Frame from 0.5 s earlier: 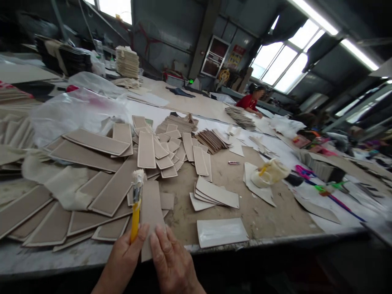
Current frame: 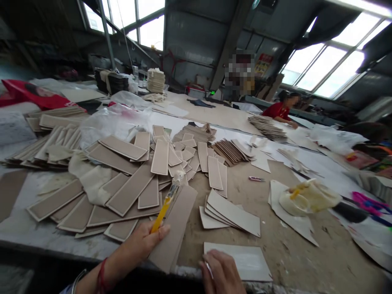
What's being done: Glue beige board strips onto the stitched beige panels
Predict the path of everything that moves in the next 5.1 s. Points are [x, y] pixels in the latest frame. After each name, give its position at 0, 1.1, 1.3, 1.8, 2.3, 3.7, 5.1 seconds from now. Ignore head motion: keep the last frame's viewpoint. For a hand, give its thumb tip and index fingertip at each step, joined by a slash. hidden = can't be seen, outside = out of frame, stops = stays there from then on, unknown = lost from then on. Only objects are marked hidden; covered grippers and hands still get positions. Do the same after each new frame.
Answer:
yellow-handled glue brush: [165, 206] [163, 210] [153, 205] [161, 205] [154, 190] [204, 230] [221, 279]
bunch of beige board strips: [175, 226] [170, 233] [165, 233] [168, 230] [164, 218] [167, 217] [167, 217]
beige board strip: hidden hidden hidden hidden [186, 226] [231, 261] [229, 259]
left hand: [173, 229]/[162, 244] [163, 223]/[156, 241] [159, 221]/[155, 239] [160, 217]/[160, 234] [161, 205]/[157, 220] [207, 250]/[207, 256] [198, 282]/[212, 261]
right hand: [205, 256]/[202, 249] [176, 221]/[180, 228] [174, 220]/[178, 231] [175, 217]/[179, 226] [195, 213]/[194, 219] [233, 276]/[223, 246] [233, 270]/[221, 244]

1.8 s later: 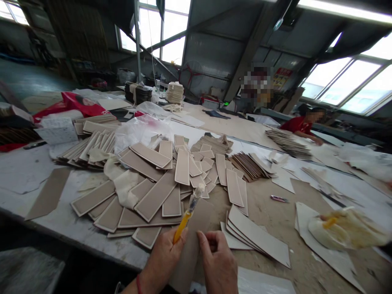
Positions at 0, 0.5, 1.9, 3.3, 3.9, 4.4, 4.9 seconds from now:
yellow-handled glue brush: [187, 215] [181, 200] [229, 248] outside outside outside outside
bunch of beige board strips: [192, 243] [187, 229] stops
beige board strip: hidden [209, 241] [258, 290] [255, 287] [256, 290] [255, 285] [253, 283]
left hand: [188, 228]/[186, 245] [189, 215]/[182, 231] [235, 272]/[233, 279] outside/[240, 286] outside/[240, 291] outside/[236, 292] outside/[240, 292]
right hand: [202, 230]/[204, 241] [222, 229]/[219, 235] outside/[249, 271] outside/[246, 267] outside/[246, 267] outside/[277, 291] outside/[277, 293]

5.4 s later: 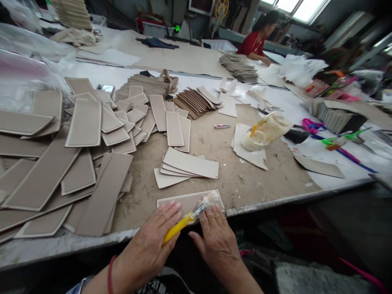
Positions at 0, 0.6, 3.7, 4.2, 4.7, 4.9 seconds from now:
yellow-handled glue brush: [189, 218] [189, 215] hidden hidden [186, 210] [241, 209]
stitched beige panel: [191, 163] [191, 163] [191, 163] [191, 163] [191, 163] [197, 192]
right hand: [193, 228]/[198, 207] [201, 226]/[205, 207] [98, 198]/[89, 193] [110, 233]/[104, 217] [189, 221]/[179, 209] [237, 209]/[236, 198]

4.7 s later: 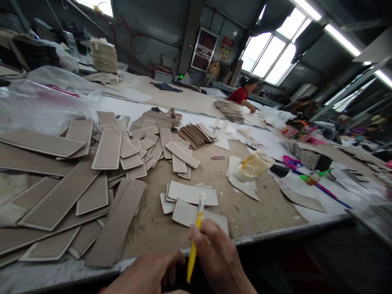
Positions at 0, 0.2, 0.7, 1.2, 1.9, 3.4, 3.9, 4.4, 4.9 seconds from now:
yellow-handled glue brush: [197, 233] [241, 235] [241, 243] [225, 250] [245, 254] [211, 267] [198, 259] [182, 249] [166, 239]
stitched beige panel: [200, 217] [199, 220] [203, 221] [198, 236] [192, 240] [193, 237] [193, 237] [192, 241] [191, 241]
right hand: [199, 244]/[191, 232] [238, 235]/[236, 224] [243, 244]/[238, 235] [227, 251]/[223, 242] [244, 254]/[241, 248] [207, 267]/[204, 260] [203, 261]/[199, 252] unknown

